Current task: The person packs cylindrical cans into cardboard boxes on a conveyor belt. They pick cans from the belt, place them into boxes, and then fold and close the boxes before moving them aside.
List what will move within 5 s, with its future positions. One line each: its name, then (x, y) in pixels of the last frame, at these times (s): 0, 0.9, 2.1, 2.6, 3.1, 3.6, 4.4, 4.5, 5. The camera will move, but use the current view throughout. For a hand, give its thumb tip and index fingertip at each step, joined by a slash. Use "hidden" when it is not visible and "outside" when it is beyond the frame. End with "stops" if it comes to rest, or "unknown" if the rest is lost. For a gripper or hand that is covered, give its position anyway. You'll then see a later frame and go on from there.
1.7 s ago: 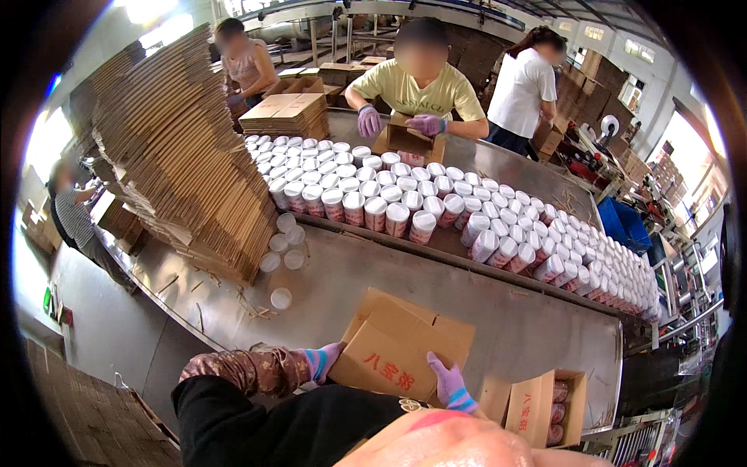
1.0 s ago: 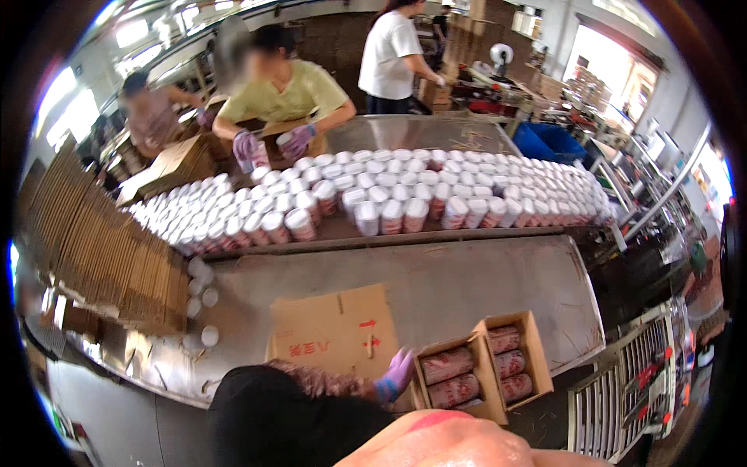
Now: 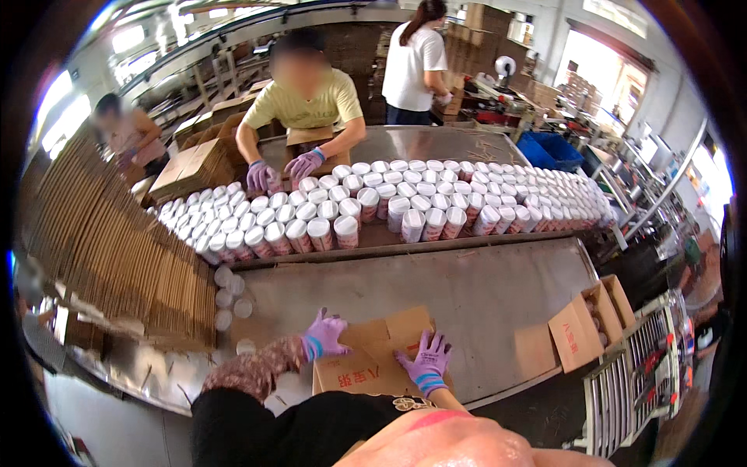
brown cardboard box with red print: (373, 354) (384, 341) (369, 360) (355, 337) (355, 337) (355, 337) (355, 337) (369, 355) (538, 335)
can with white lid: hidden hidden (391, 230) (382, 253) hidden hidden hidden hidden hidden
can with white lid: hidden hidden (345, 234) (351, 285) hidden hidden hidden hidden hidden
left hand: (348, 360)/(353, 335) (358, 379)/(370, 340) (384, 339)/(387, 333) (355, 299)/(357, 264) (378, 322)/(377, 322) (368, 242)/(373, 223) (352, 338)/(354, 340) (328, 362)/(334, 374) (480, 312)/(484, 317)
right hand: (409, 354)/(440, 330) (401, 322)/(410, 279) (404, 257)/(398, 216) (391, 270)/(386, 240) (384, 328)/(379, 322) (393, 232)/(382, 216) (403, 313)/(402, 308) (402, 352)/(400, 340) (541, 367)/(553, 353)

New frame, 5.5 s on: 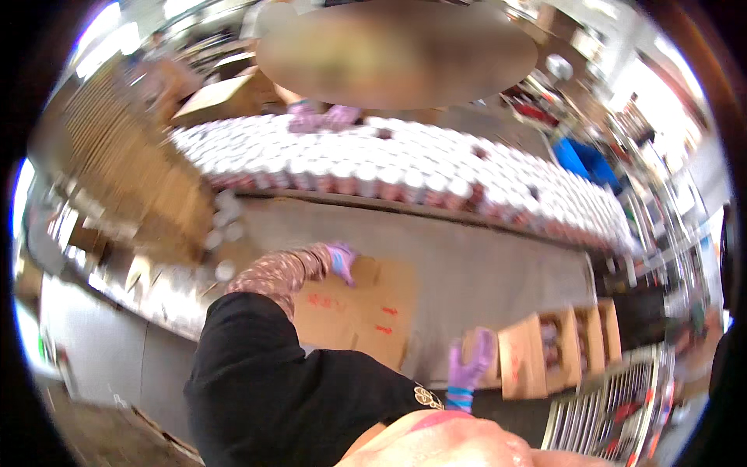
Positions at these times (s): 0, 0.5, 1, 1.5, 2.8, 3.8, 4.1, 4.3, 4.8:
brown cardboard box with red print: (356, 311) (336, 306) (325, 266) (324, 278) (337, 307) stops
can with white lid: hidden hidden hidden hidden hidden (339, 178) (341, 205) (345, 244) (350, 250)
left hand: (353, 290)/(357, 260) (342, 296)/(343, 288) (347, 275)/(353, 244) (333, 260)/(317, 224) (329, 197)/(333, 175) (326, 193)/(327, 154) (323, 192)/(330, 169) (321, 192)/(331, 161) (323, 197)/(332, 162)
right hand: (452, 346)/(480, 330) (391, 308)/(418, 290) (387, 259)/(416, 216) (377, 284)/(374, 262) (355, 192)/(347, 175) (344, 174)/(343, 153) (346, 212)/(347, 184) (347, 257)/(349, 227) (350, 264)/(356, 235)

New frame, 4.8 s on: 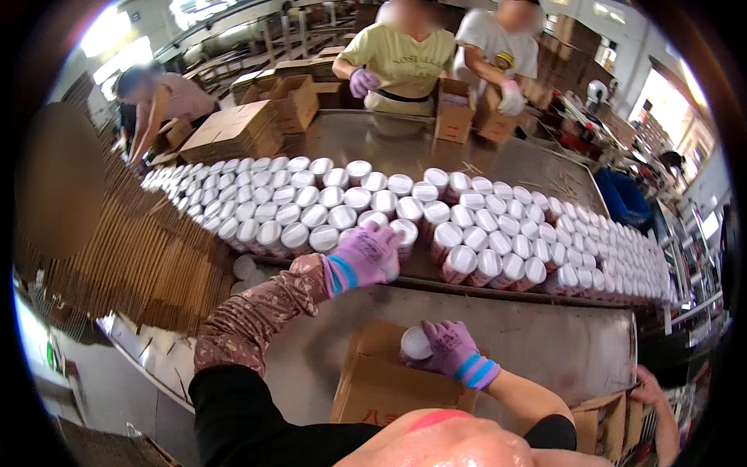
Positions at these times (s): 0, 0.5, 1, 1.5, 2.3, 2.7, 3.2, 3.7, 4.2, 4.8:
brown cardboard box with red print: (397, 391) (397, 391) (382, 426) (555, 459) stops
brown cardboard box with red print: (379, 336) (379, 336) (379, 336) (379, 336) (386, 421) (406, 424) (408, 407) (410, 433) (381, 432) (371, 409)
left hand: (385, 276)/(399, 233) (402, 385)/(399, 387) (336, 414)/(354, 423) (529, 411)/(528, 395) (369, 403)/(366, 385) (394, 453)/(408, 438) (377, 405)/(352, 346) (355, 398)/(352, 353) (377, 441)/(400, 419) (397, 273)/(413, 237)
right hand: (416, 360)/(425, 326) (411, 388)/(408, 381) (417, 436)/(419, 422) outside (418, 420)/(455, 400) (437, 403)/(512, 358) (453, 386)/(470, 345) (430, 456)/(464, 415) (436, 459)/(440, 436) (422, 282)/(428, 242)

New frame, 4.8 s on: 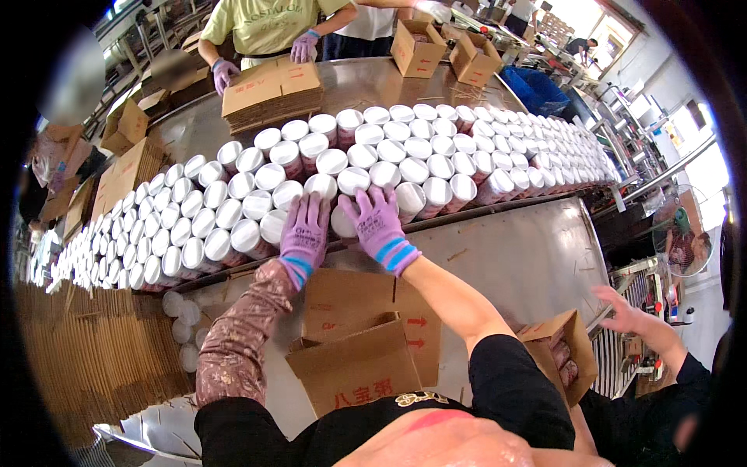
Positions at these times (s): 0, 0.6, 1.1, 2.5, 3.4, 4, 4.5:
brown cardboard box with red print: (354, 368) (354, 368) (354, 368) (365, 407) (584, 354) (589, 366) hidden
brown cardboard box with red print: (379, 304) (379, 304) (379, 304) (379, 304) (379, 304) (384, 371) (390, 355)
can with white lid: (345, 222) (369, 315) hidden hidden hidden hidden hidden
left hand: (328, 237)/(331, 196) (329, 319)/(332, 307) (349, 300)/(344, 274) (307, 408)/(329, 419) (484, 295)/(486, 278) (355, 383)/(350, 365) (359, 455)/(356, 431)
right hand: (356, 235)/(349, 195) (348, 335)/(336, 306) (352, 306)/(353, 266) (392, 396)/(383, 366) (555, 374)/(568, 364) (454, 356)/(488, 332) (408, 379)/(472, 330)

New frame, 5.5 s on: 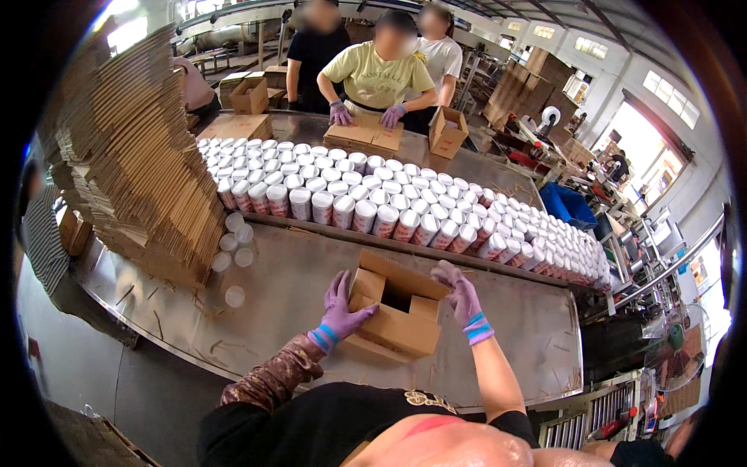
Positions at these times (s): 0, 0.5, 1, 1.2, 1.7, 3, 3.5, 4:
brown cardboard box with red print: (394, 306) (395, 329) (359, 353) (364, 334) (365, 325) stops
can with white lid: hidden hidden hidden hidden hidden (378, 214) (379, 232) hidden
left hand: (375, 306)/(357, 277) (366, 321)/(362, 295) (374, 342)/(378, 329) (382, 344)/(393, 340) (369, 230)/(373, 201) (352, 226)/(356, 197) (351, 232)/(361, 212) (365, 292)/(362, 297)
right hand: (451, 273)/(441, 266) (417, 348)/(432, 316) (390, 397)/(388, 379) (418, 368)/(416, 345) (386, 240)/(392, 210) (383, 228)/(387, 199) (390, 239)/(387, 218) (378, 313)/(375, 306)

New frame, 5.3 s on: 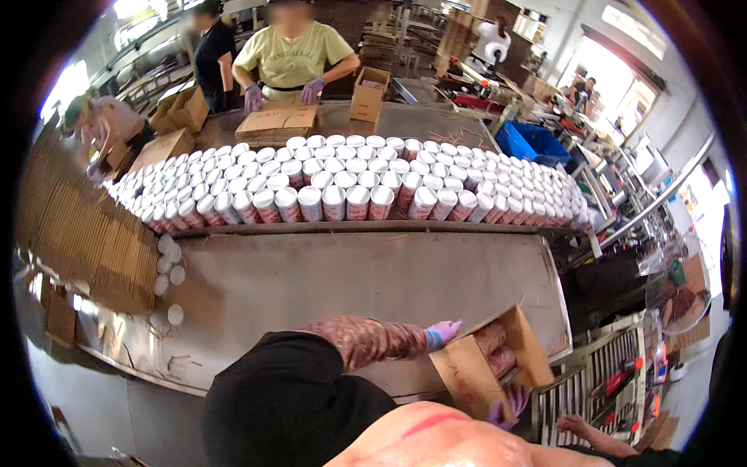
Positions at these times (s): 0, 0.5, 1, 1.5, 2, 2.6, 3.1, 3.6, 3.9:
bundle of flattened cardboard boxes: hidden hidden (32, 231) (50, 186) (32, 206) (229, 220) (299, 321) (297, 300) (288, 331)
left hand: (449, 324)/(450, 323) (320, 298)/(328, 298) (40, 260)/(36, 249) unknown
right hand: (486, 397)/(499, 386) (510, 329)/(499, 304) (138, 157)/(150, 139) (49, 141)/(71, 117) (57, 123)/(62, 136) (317, 240)/(332, 213) (342, 308)/(371, 284) (349, 320)/(386, 296) (346, 316)/(383, 285)

